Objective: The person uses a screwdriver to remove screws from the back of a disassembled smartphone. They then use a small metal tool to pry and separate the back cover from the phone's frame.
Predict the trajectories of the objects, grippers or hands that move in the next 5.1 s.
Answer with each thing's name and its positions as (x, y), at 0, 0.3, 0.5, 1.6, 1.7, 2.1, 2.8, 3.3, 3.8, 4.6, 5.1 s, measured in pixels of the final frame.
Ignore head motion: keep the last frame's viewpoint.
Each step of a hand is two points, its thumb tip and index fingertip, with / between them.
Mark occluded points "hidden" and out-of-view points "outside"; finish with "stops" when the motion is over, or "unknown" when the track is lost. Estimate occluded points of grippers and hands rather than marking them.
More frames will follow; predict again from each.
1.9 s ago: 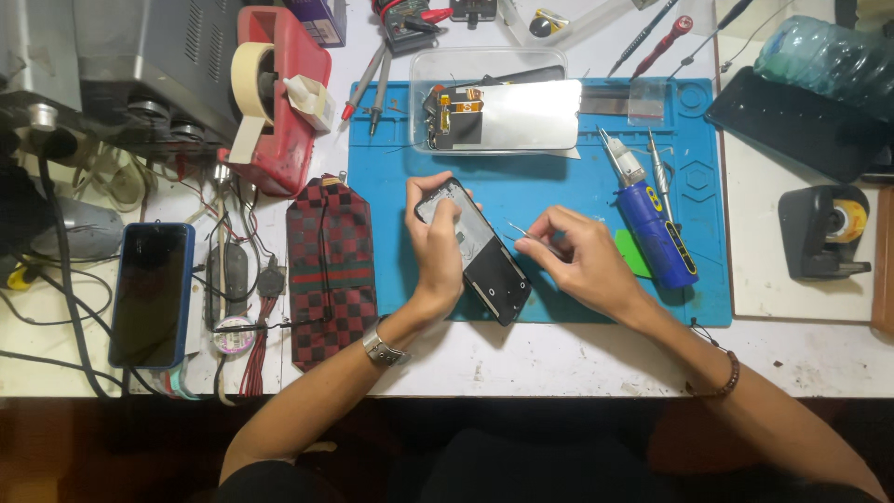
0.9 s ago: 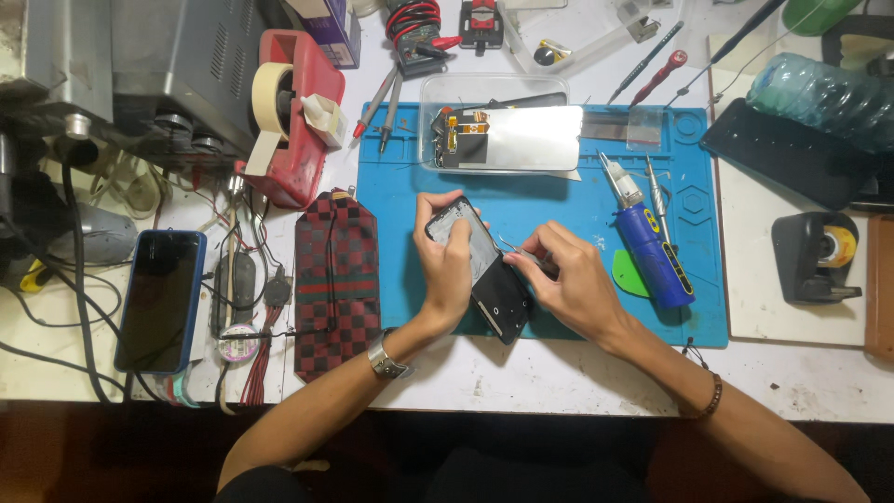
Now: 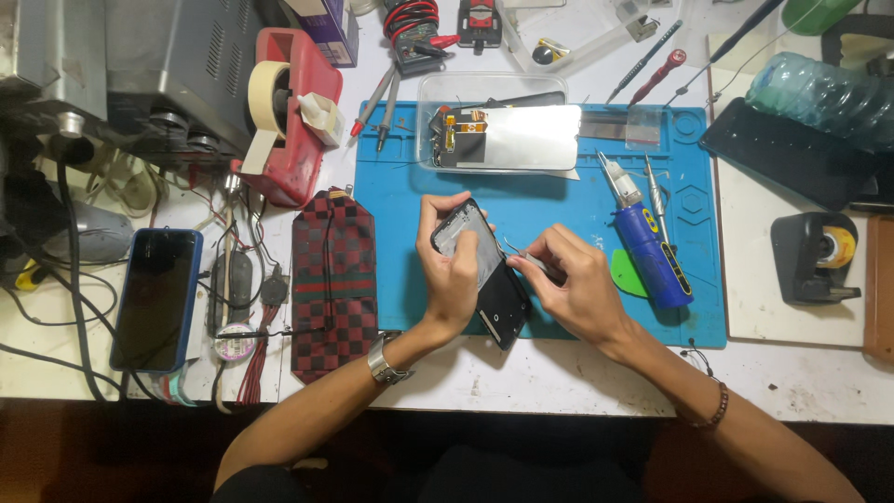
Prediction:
metal tweezers: (541, 265) (538, 258) (538, 250) (549, 240) (547, 243) (545, 246) (544, 246) (540, 248) (541, 264) (539, 257) (546, 265)
right hand: (512, 259)/(528, 259) (510, 250)/(525, 254) (511, 243)/(527, 248) (526, 238)/(527, 238) (524, 242)/(526, 242) (524, 243)/(527, 247) (521, 242)/(524, 245) (514, 240)/(525, 244) (509, 254)/(528, 260) stops

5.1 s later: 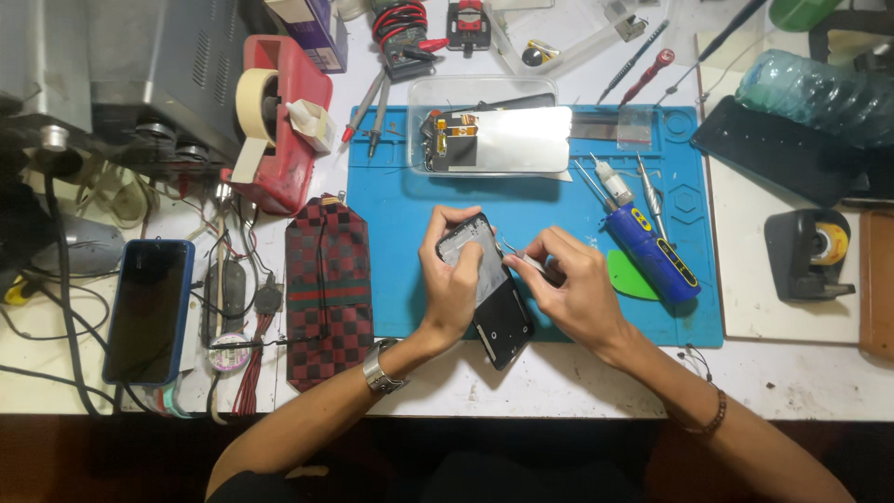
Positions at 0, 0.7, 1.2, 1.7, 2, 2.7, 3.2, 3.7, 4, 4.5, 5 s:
metal tweezers: (538, 267) (539, 262) (539, 247) (541, 263) (536, 251) (538, 264) (535, 262) (543, 249) (534, 261) (529, 273) (527, 262)
right hand: (507, 255)/(524, 262) (509, 252)/(525, 258) (510, 237)/(524, 245) (512, 257)/(528, 263) (509, 243)/(523, 251) (513, 260)/(527, 265) (509, 254)/(523, 259) (517, 246)/(524, 258) (505, 258)/(515, 261) stops

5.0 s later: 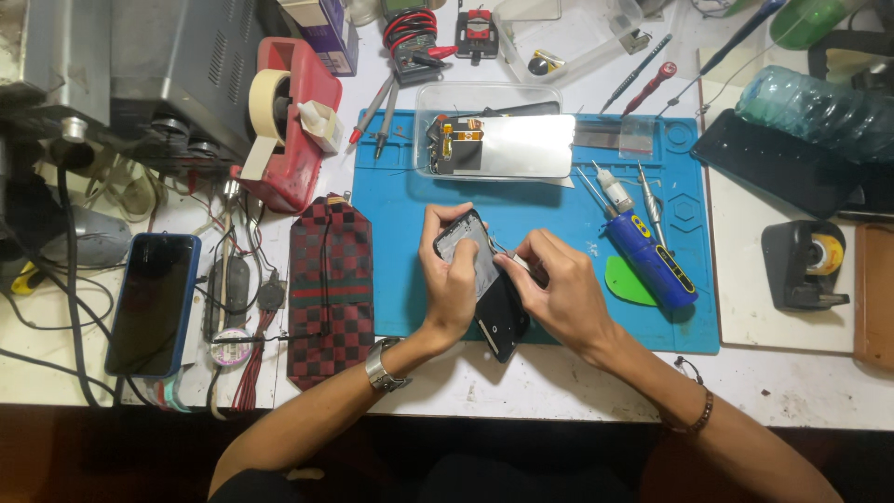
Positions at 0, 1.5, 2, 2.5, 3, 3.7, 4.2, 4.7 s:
metal tweezers: (528, 265) (537, 261) (534, 269) (537, 261) (565, 249) (544, 259) (531, 268) (565, 251)
left hand: (468, 242)/(472, 212) (485, 258)/(490, 223) (489, 259)/(494, 224) (484, 254)/(488, 220) (480, 247)/(485, 216) (463, 234)/(466, 202) (468, 238)/(471, 206) (463, 228)/(467, 204)
right hand: (504, 260)/(522, 268) (509, 254)/(516, 257) (518, 258)/(519, 260) (523, 254)/(526, 255) (542, 245)/(541, 248) (504, 268)/(505, 257) (506, 268)/(508, 261) (533, 246)/(557, 260)

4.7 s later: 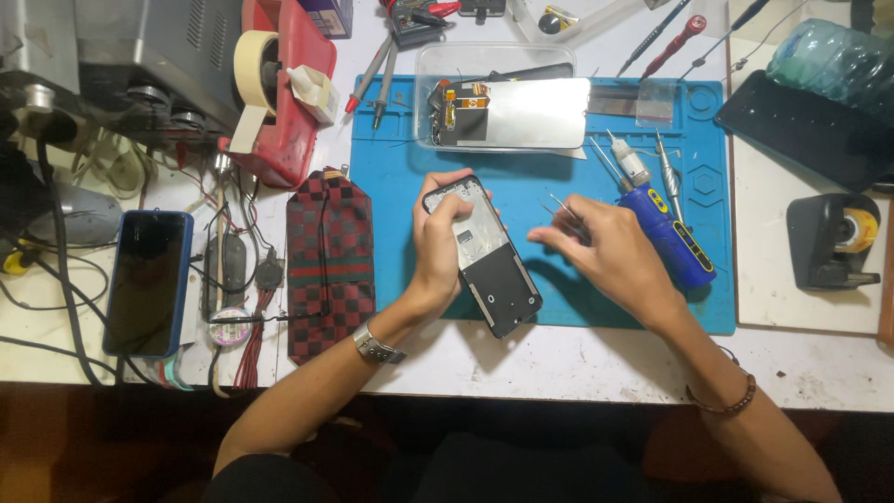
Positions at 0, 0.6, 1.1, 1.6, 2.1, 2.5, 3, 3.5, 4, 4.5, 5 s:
metal tweezers: (577, 226) (544, 247) (542, 242) (541, 231) (540, 235) (701, 178) (703, 195) stops
thin green-handled brush: hidden hidden hidden hidden hidden hidden hidden hidden outside (830, 80) (654, 238)
left hand: (468, 204)/(472, 177) (467, 206)/(469, 180) (470, 210)/(475, 186) (472, 211)/(479, 188) (475, 213)/(481, 188) (476, 211)/(481, 181) (477, 209)/(481, 180) (474, 211)/(475, 185) (478, 209)/(477, 186) (456, 204)/(452, 177) (458, 199)/(453, 159)
right hand: (542, 221)/(568, 236) (519, 248)/(528, 248) (516, 245)/(526, 245) (515, 234)/(522, 234) (514, 236)/(525, 236) (680, 161)/(659, 144) (737, 64)/(740, 51) outside outside (859, 57)/(809, 65) (619, 243)/(594, 243)

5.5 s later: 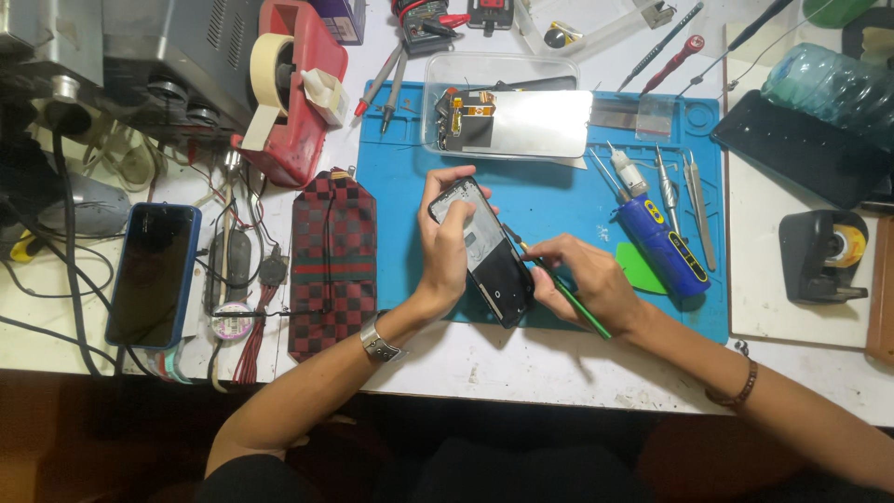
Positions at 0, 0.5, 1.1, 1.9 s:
right hand: (535, 269)/(531, 247) (525, 271)/(521, 260) (515, 274)/(526, 273) (520, 275)/(531, 267)

